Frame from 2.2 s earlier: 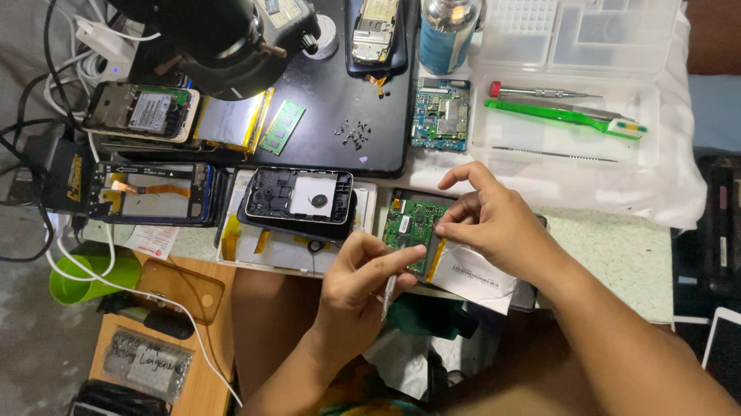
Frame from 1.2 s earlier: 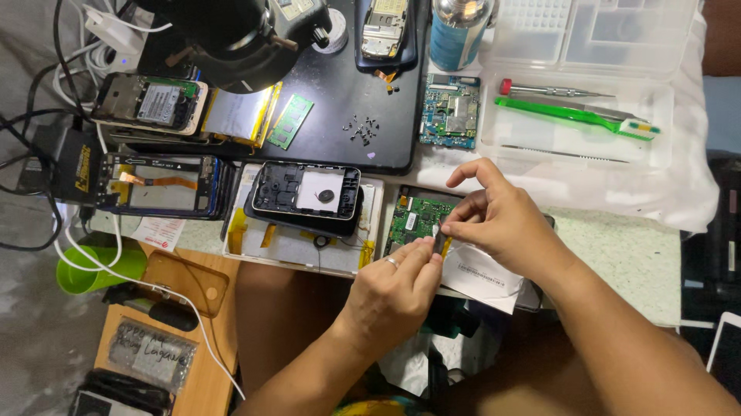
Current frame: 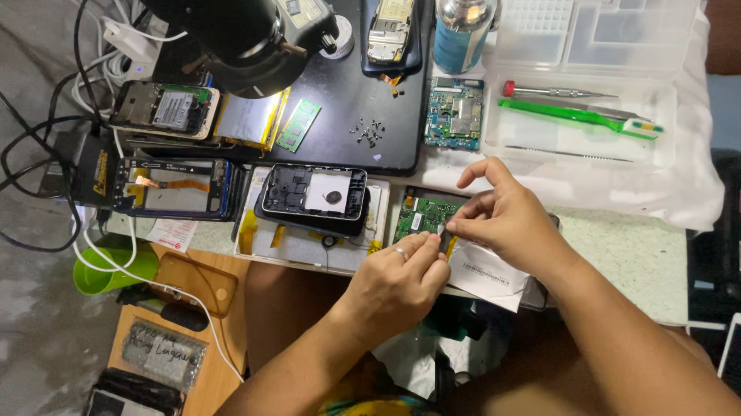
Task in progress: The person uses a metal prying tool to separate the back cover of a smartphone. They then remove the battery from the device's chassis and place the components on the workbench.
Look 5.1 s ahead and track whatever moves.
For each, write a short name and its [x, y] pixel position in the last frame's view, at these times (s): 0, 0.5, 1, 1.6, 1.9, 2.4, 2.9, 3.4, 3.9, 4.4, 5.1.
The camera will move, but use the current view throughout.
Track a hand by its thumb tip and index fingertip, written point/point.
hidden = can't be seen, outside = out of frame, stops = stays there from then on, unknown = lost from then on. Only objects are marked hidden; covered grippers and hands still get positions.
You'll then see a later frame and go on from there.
thin metal prying tool: [439, 246] [440, 269] [439, 242] [445, 247] [448, 268] [446, 244] [450, 243] [448, 270] [444, 261] [446, 257] [443, 264]
left hand: [437, 269]/[434, 264] [442, 253]/[438, 243] [435, 264]/[436, 248] [448, 256]/[438, 260] [451, 252]/[445, 255] [446, 258]/[438, 261] [451, 260]/[444, 261] [453, 253]/[448, 247] [450, 254]/[440, 257] [451, 248]/[443, 249] [455, 261]/[444, 263]
right hand: [450, 227]/[463, 189] [453, 223]/[463, 189] [454, 221]/[470, 184] stops

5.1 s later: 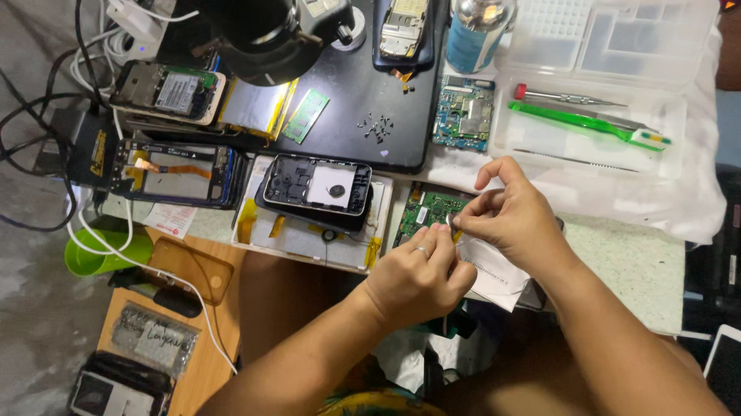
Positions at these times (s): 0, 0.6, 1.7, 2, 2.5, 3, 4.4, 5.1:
thin metal prying tool: [448, 263] [447, 265] [407, 250] [417, 264] [429, 271] [461, 273] [413, 195] [421, 200]
left hand: [461, 260]/[449, 262] [451, 253]/[450, 252] [429, 235]/[432, 228] [423, 252]/[440, 236] [437, 252]/[440, 247] [463, 243]/[456, 244] [435, 203]/[416, 181] [450, 200]/[434, 200]

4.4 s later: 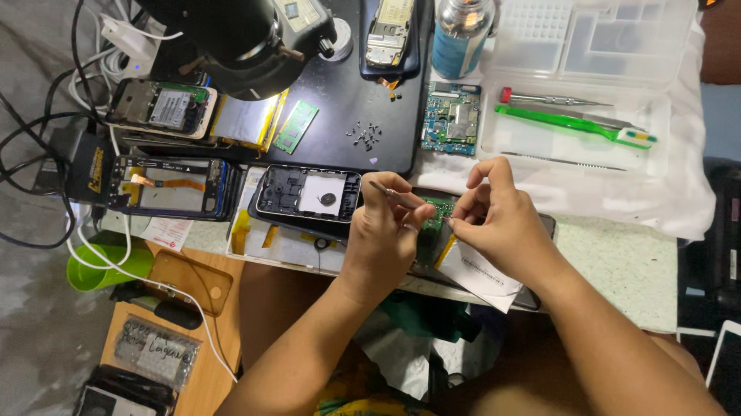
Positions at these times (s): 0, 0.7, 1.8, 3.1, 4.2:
thin metal prying tool: [401, 200] [408, 205] [433, 232] [416, 212] [409, 231]
silver battery with yellow tape: [479, 270] [481, 270] [482, 271] [479, 236] [467, 207]
left hand: [422, 207]/[402, 186] [437, 204]/[421, 204] [432, 231]/[437, 224] [456, 229]/[425, 231] [450, 252]/[435, 230]
right hand: [454, 220]/[476, 186] [454, 222]/[474, 190] [456, 219]/[484, 191] [503, 180]/[540, 155] [499, 187]/[523, 158]

